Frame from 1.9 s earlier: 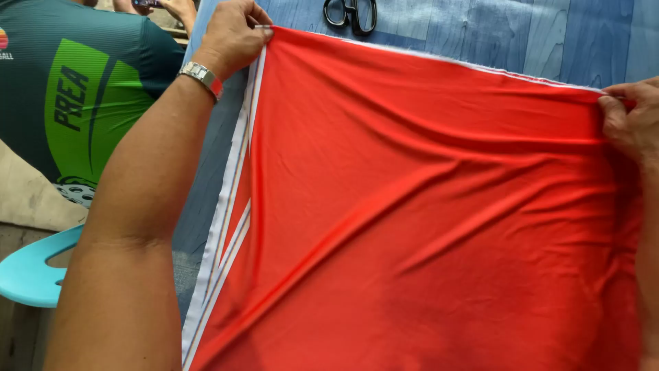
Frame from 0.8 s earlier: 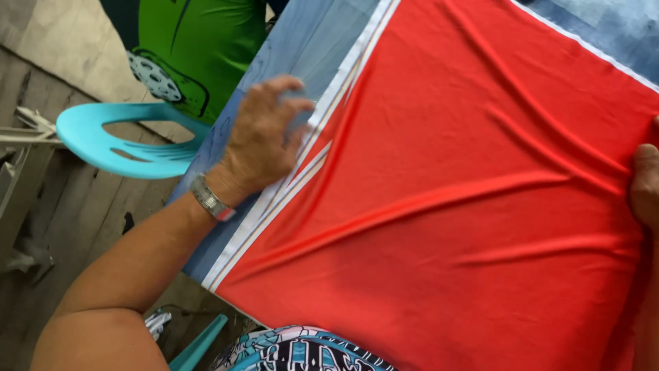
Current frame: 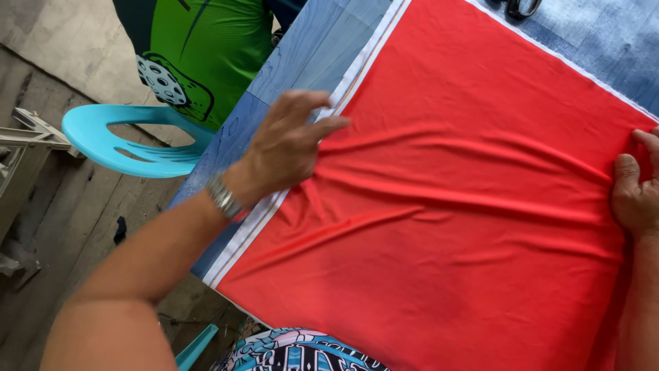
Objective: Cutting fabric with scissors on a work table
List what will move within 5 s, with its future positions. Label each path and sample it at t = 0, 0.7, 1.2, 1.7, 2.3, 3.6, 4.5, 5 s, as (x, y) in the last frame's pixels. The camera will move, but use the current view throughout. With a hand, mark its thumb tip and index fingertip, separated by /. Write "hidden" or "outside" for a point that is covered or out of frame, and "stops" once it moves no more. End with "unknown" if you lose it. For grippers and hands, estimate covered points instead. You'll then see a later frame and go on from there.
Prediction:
red and white printed fabric: (463, 180) (470, 193) (498, 232) (430, 243) (465, 320) (503, 337) (512, 315) (518, 321)
left hand: (305, 125)/(346, 122) (398, 58)/(408, 19) (399, 136)/(411, 87) (354, 191)/(363, 150) (265, 292)/(295, 251) (295, 274)/(314, 233) (288, 271)/(309, 234) (287, 273)/(310, 237)

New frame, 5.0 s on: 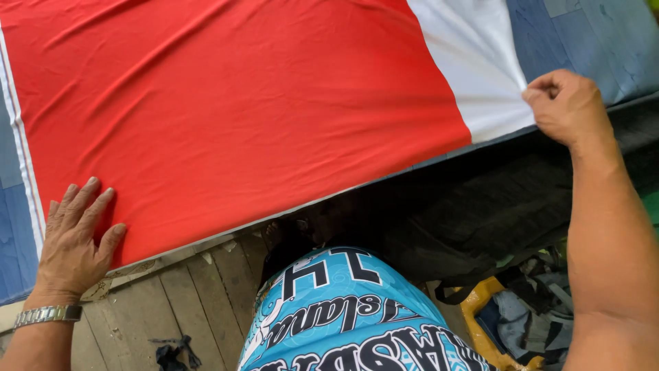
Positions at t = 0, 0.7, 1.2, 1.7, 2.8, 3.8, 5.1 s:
red and white printed fabric: (257, 88) (252, 101) (262, 82) (284, 75) (265, 113) (260, 137) (284, 125)
left hand: (122, 228)/(108, 191) (110, 226)/(91, 188) (67, 41)/(62, 15) outside (47, 186)/(41, 162) (72, 256)/(77, 248) (63, 264)/(65, 264)
right hand: (529, 92)/(531, 93) (489, 101)/(499, 75) (309, 34)/outside outside (416, 162)/(421, 155) (443, 164)/(442, 135) (451, 150)/(454, 144)

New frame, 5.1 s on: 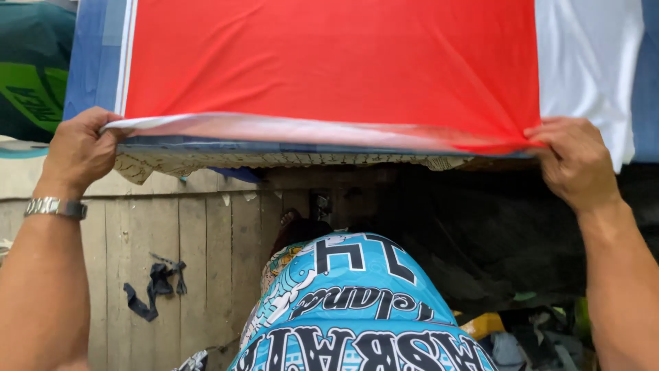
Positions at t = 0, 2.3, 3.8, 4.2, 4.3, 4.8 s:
red and white printed fabric: (371, 62) outside outside outside outside outside
left hand: (124, 128)/(125, 130) outside outside outside outside outside

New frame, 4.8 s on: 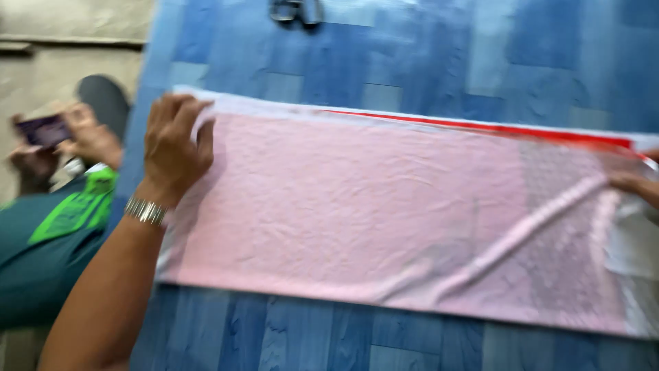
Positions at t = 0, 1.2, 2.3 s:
red and white printed fabric: (417, 211) (415, 206) (443, 205)
left hand: (215, 123)/(215, 105) (256, 149)/(254, 125) (253, 149)/(253, 125)
right hand: (612, 177)/(627, 163) outside/(658, 164) outside

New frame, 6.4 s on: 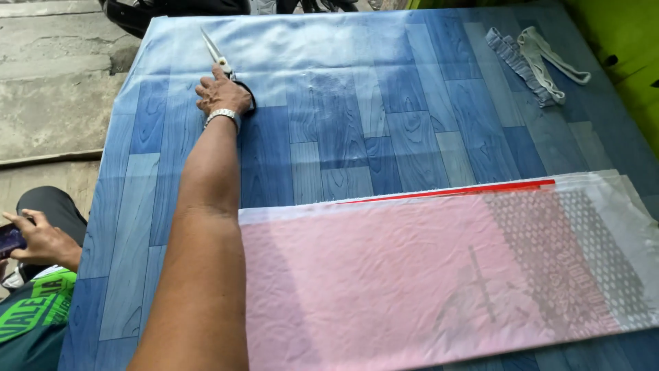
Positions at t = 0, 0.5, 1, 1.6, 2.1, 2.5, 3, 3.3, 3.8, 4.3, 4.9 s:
red and white printed fabric: (438, 278) (438, 278) (438, 278) (438, 278) (392, 273) (386, 275) (375, 295) (357, 321) (343, 327) (338, 330) (334, 330)
black-handled tailor scissors: (223, 67) (302, 172) outside outside outside outside outside outside outside outside outside
left hand: (237, 91)/(212, 71) (303, 226)/(295, 191) outside/(343, 369) outside outside outside outside outside outside outside outside

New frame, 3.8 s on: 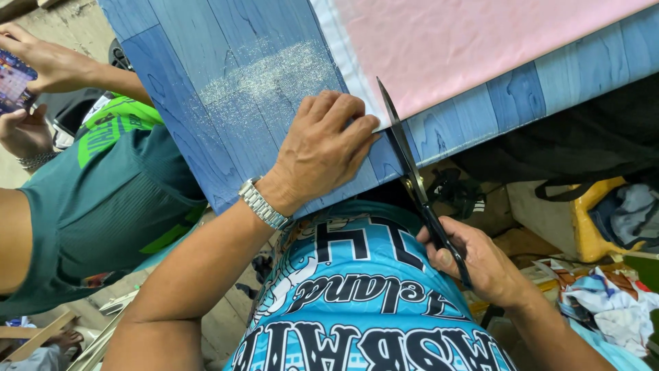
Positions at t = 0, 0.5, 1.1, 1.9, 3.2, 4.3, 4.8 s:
red and white printed fabric: (468, 41) (462, 47) (456, 49) (478, 22) outside outside outside
black-handled tailor scissors: (414, 181) (411, 177) (408, 179) (400, 146) (389, 118) (378, 80) (362, 42)
left hand: (373, 130)/(369, 127) (369, 122)/(368, 124) (365, 119)/(367, 120) (361, 119)/(365, 115) (356, 107)/(356, 111) stops
right hand: (437, 253)/(423, 249) (431, 249)/(418, 242) (414, 245)/(422, 248) (409, 210)/(413, 216) (388, 186)/(412, 194) (376, 143)/(403, 161) (365, 103)/(385, 130)

